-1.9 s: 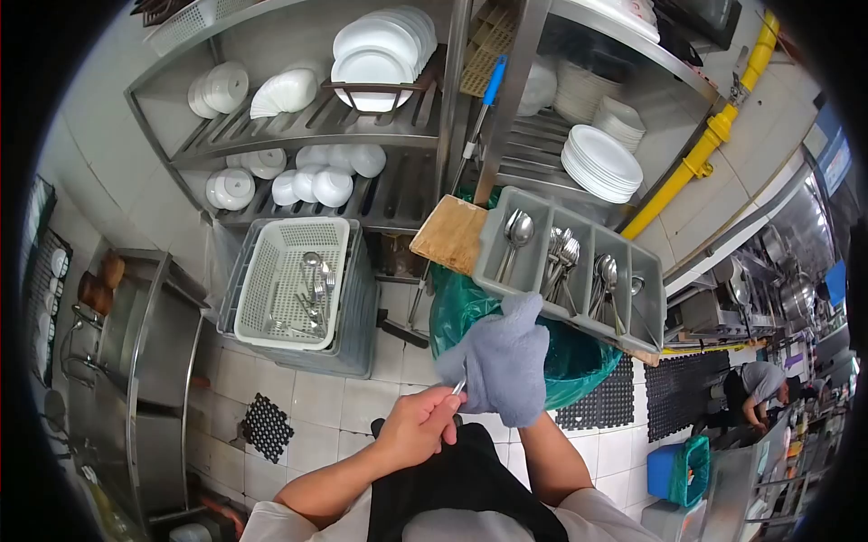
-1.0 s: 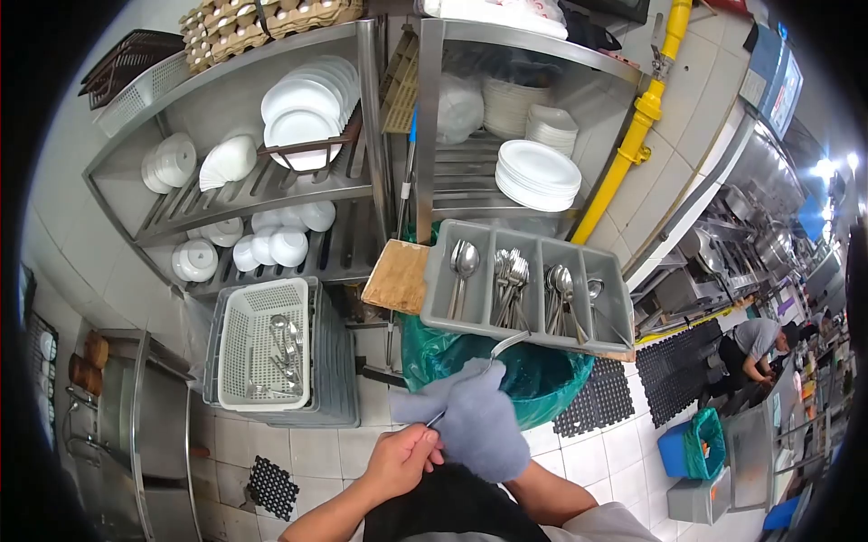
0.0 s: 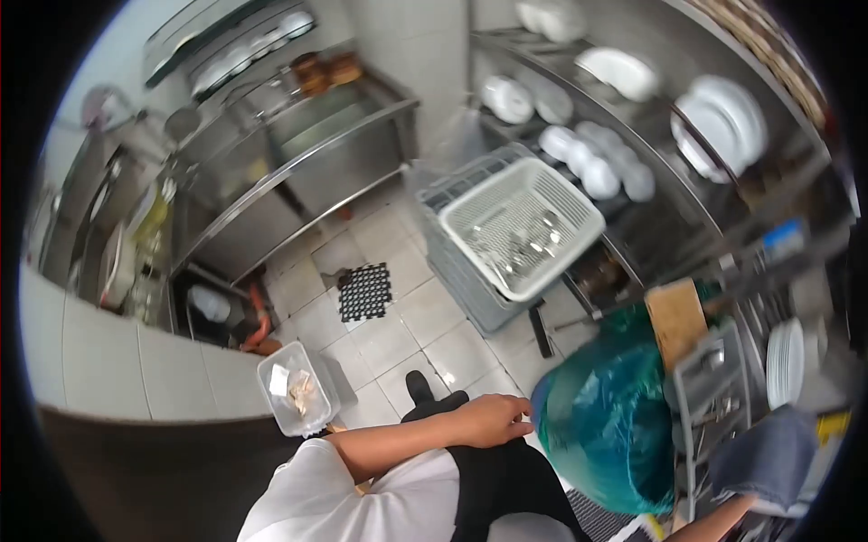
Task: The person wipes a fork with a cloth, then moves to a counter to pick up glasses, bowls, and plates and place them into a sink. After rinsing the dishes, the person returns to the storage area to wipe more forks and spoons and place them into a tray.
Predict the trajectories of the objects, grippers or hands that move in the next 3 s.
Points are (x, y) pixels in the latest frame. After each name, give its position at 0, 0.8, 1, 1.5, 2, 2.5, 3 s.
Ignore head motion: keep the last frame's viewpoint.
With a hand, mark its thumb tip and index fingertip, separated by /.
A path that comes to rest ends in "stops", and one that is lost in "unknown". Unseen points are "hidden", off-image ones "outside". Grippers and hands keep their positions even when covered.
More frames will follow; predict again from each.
left hand: (528, 424)/(526, 408) (320, 300)/(320, 294) (283, 274)/(282, 274) (183, 283)/(178, 289) (85, 300)/(72, 300) (76, 307)/(68, 304) unknown
right hand: (776, 423)/(788, 412) (400, 273)/(405, 267) (377, 240)/(381, 234) (223, 230)/(222, 230) (175, 251)/(174, 250) (137, 269)/(134, 269) unknown

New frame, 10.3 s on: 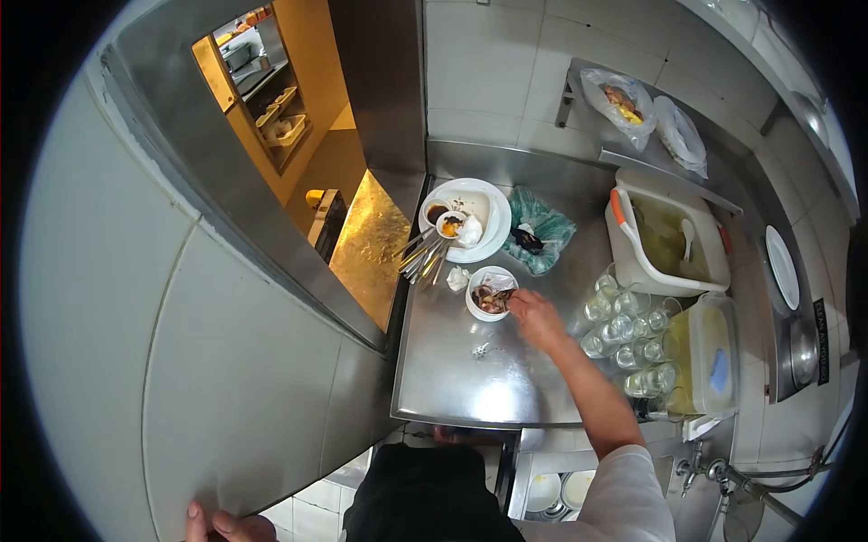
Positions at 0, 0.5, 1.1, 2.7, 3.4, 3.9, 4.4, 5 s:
small white bowl: (491, 291) (493, 287) (538, 221) (525, 333) (587, 538) outside outside hidden
stack of white bowls: (488, 308) (488, 308) (488, 308) (507, 332) (571, 532) outside outside hidden
left hand: (209, 518)/(189, 507) (211, 519)/(196, 507) (210, 519)/(202, 511) (193, 515)/(175, 498) (120, 345)/(120, 343) (162, 344)/(137, 320) (241, 515)/(226, 514) (226, 511)/(205, 504)
right hand: (520, 306)/(515, 303) (520, 305)/(511, 303) (554, 227)/(553, 228) (522, 335)/(520, 327) (577, 533)/(580, 525) outside outside (459, 284)/(470, 270)

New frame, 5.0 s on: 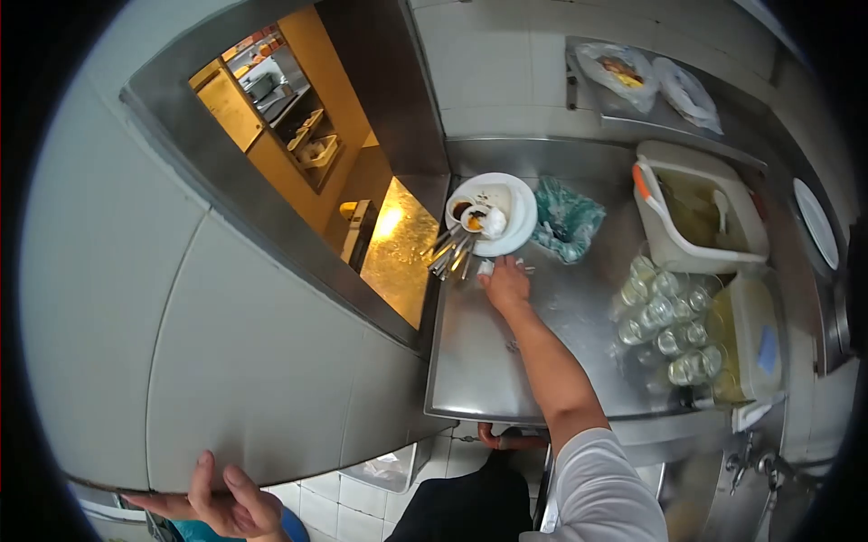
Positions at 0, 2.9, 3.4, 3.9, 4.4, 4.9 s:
small crumpled napkin: (487, 268) (555, 225) stops
bunch of dirty cutlery: (452, 252) (452, 252) (452, 252) (452, 252) (468, 249) (477, 232)

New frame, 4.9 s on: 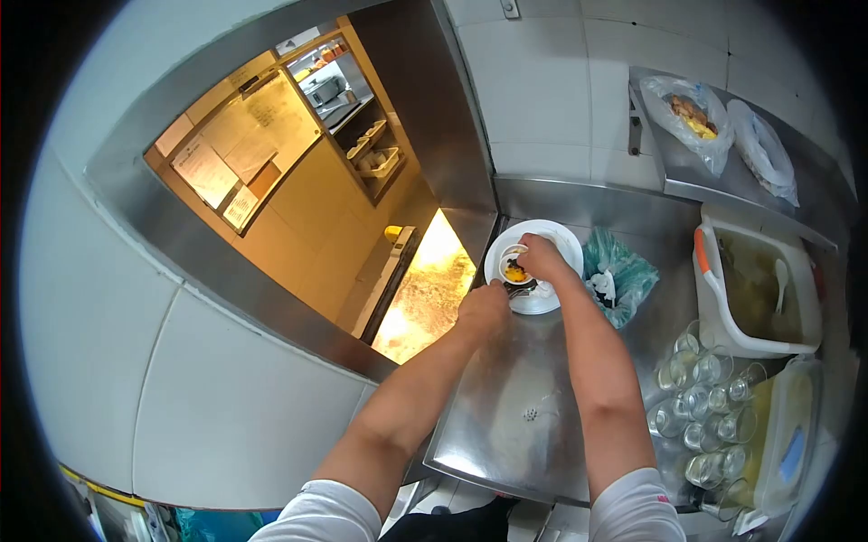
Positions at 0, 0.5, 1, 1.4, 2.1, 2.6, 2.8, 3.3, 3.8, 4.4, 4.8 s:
large crumpled napkin: (541, 291) (541, 291) (541, 291) (541, 291) (551, 347) (602, 283) stops
bunch of dirty cutlery: (513, 289) (519, 290) (501, 371) (480, 386) (473, 412) (480, 433) (496, 438) (557, 515) (761, 316) hidden hidden
small cup with yellow sauce: (515, 268) (551, 235) (560, 390) (560, 407) (577, 411) (586, 405) (586, 407) (586, 407) (586, 407) (569, 447) outside
small cup with brown sauce: (515, 263) (552, 238) (560, 392) (559, 410) (574, 409) (585, 408) (584, 412) (584, 412) (584, 412) (567, 450) outside
left hand: (498, 299)/(492, 290) (496, 319)/(487, 311) (507, 398)/(496, 397) (489, 412)/(477, 413) (475, 438)/(466, 439) (481, 461)/(472, 459) (491, 472)/(481, 465) outside/(516, 516) (446, 520)/(447, 492) (445, 525)/(453, 503) (500, 536)/(520, 541)
right hand: (521, 256)/(521, 245) (559, 234)/(559, 229) (569, 382)/(574, 373) (572, 397)/(574, 384) (558, 354)/(557, 338) (572, 420)/(591, 392) (559, 449)/(568, 441) (559, 503)/(552, 499) (736, 340)/(724, 339) (558, 450)/(582, 429) outside/(520, 537)

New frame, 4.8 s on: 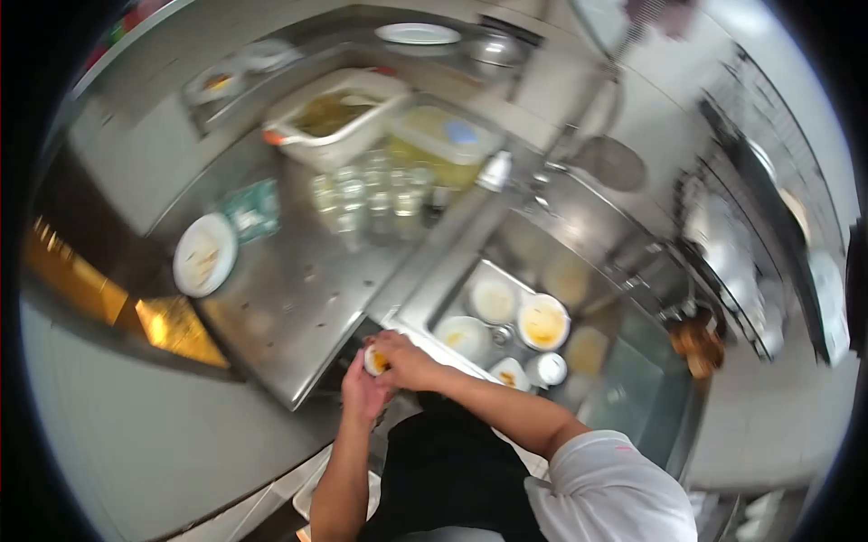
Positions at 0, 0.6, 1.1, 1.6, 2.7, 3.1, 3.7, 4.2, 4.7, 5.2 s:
small cup with yellow sauce: (377, 360) (463, 372) (516, 346) (574, 312) (595, 267) (605, 260) (607, 260) (522, 218) hidden hidden
small cup with brown sauce: (377, 363) (463, 375) (517, 348) (575, 314) (543, 333) (546, 331) (542, 332) (521, 345) (526, 319) (593, 265)
curved metal faucet: hidden (643, 256) (643, 259) (673, 261) stops
left hand: (360, 351)/(377, 340) (454, 370)/(455, 356) (504, 339)/(502, 334) (570, 299)/(568, 301) (538, 320)/(535, 320) (545, 324)/(538, 319) (541, 324)/(535, 320) (519, 337)/(513, 332) (514, 310)/(512, 309) (528, 337)/(502, 327)
right hand: (381, 377)/(370, 339) (615, 317)/(621, 307) (639, 292)/(639, 288) (594, 298)/(586, 300) (593, 268)/(591, 265) (607, 258)/(607, 250) (607, 256)/(607, 253) (530, 219)/(521, 221) (530, 315)/(520, 316) (595, 267)/(590, 263)

